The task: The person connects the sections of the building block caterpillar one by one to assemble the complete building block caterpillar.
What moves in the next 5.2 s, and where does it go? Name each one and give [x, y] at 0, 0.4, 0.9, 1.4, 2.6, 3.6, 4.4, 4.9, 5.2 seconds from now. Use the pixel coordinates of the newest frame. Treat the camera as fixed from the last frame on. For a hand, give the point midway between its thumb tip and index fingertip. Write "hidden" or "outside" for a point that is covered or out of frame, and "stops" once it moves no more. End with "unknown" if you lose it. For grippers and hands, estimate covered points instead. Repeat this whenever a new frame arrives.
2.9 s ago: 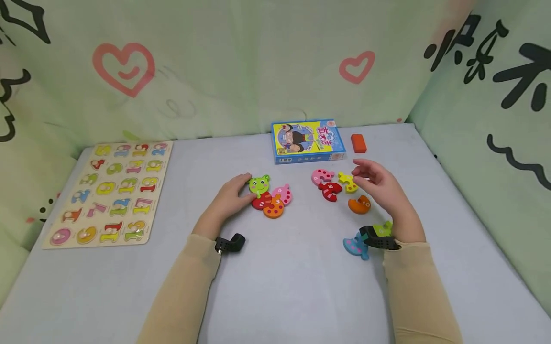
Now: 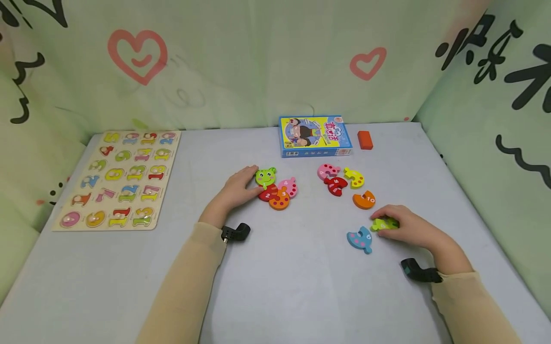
green striped caterpillar segment: [385, 225] [369, 210] [353, 210] [346, 209] [317, 195] [301, 177] stops
right hand: [378, 225] [364, 212] [350, 212] [345, 211] [314, 203] [305, 178] [302, 176] stops

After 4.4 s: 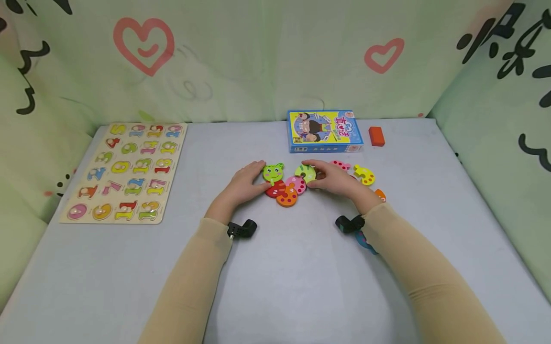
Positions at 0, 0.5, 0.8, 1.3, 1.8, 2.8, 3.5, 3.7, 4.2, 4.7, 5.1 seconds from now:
blue spotted caterpillar segment: [366, 243] [366, 243] [366, 243] [366, 243] [366, 243] [366, 243] [366, 243] [370, 239] [368, 234] [367, 229] [356, 212]
right hand: [310, 173] [309, 172] [309, 172] [308, 173] [310, 175] [387, 184] [374, 220] [372, 227] [368, 234] [368, 226] [358, 209]

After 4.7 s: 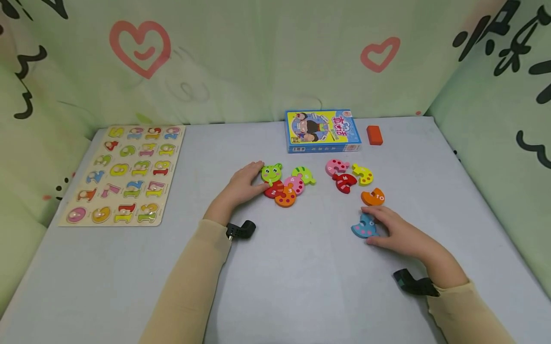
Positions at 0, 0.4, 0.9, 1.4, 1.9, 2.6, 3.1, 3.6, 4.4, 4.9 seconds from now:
blue spotted caterpillar segment: [365, 227] [354, 211] [323, 183] [319, 183] stops
right hand: [367, 225] [357, 208] [327, 180] [322, 180] [323, 181] [324, 180] [372, 160] [368, 171] [363, 176] [363, 178]

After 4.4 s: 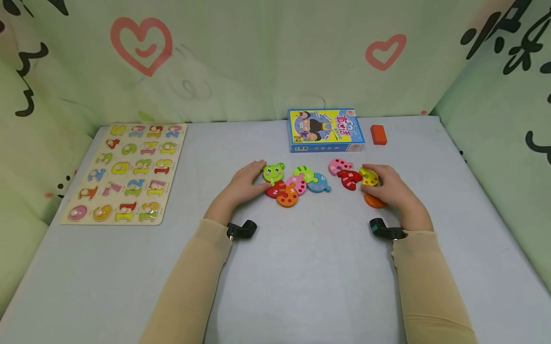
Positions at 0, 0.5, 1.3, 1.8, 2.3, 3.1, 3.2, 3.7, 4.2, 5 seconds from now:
yellow spotted caterpillar segment: [369, 177] [368, 180] [350, 180] [333, 188] stops
right hand: [367, 176] [366, 178] [347, 180] [331, 188] [330, 187] [338, 184] [343, 181] [369, 173] [359, 177] [366, 175]

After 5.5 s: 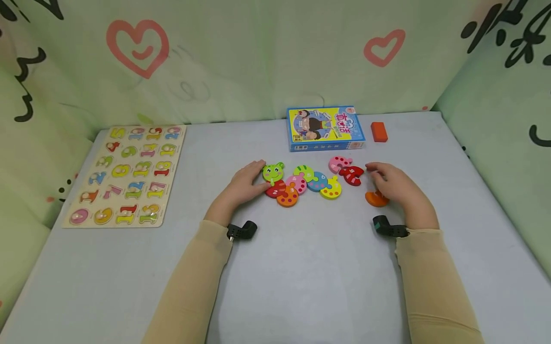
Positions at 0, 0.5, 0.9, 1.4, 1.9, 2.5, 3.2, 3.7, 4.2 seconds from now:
red caterpillar segment: [351, 174] [351, 174] [354, 177] [358, 182] [351, 183] [352, 177] [339, 173] stops
right hand: [372, 171] [365, 175] [358, 178] [355, 181] [358, 180] [351, 178] [340, 175] stops

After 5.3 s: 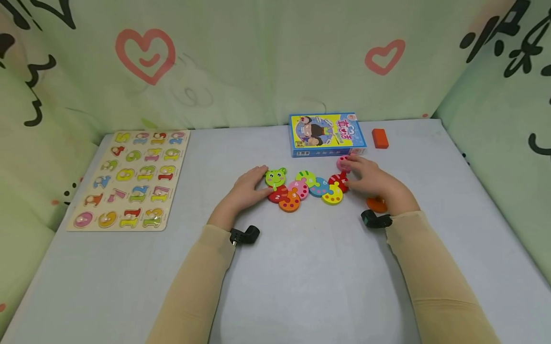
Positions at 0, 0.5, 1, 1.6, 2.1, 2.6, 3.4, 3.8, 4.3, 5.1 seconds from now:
pink spotted caterpillar segment: [345, 162] [348, 165] [355, 175] [359, 179] [360, 183] [360, 184] [351, 173] [348, 171] stops
right hand: [349, 174] [353, 176] [355, 176] [363, 181] [364, 185] [365, 185] [351, 175] [348, 174] stops

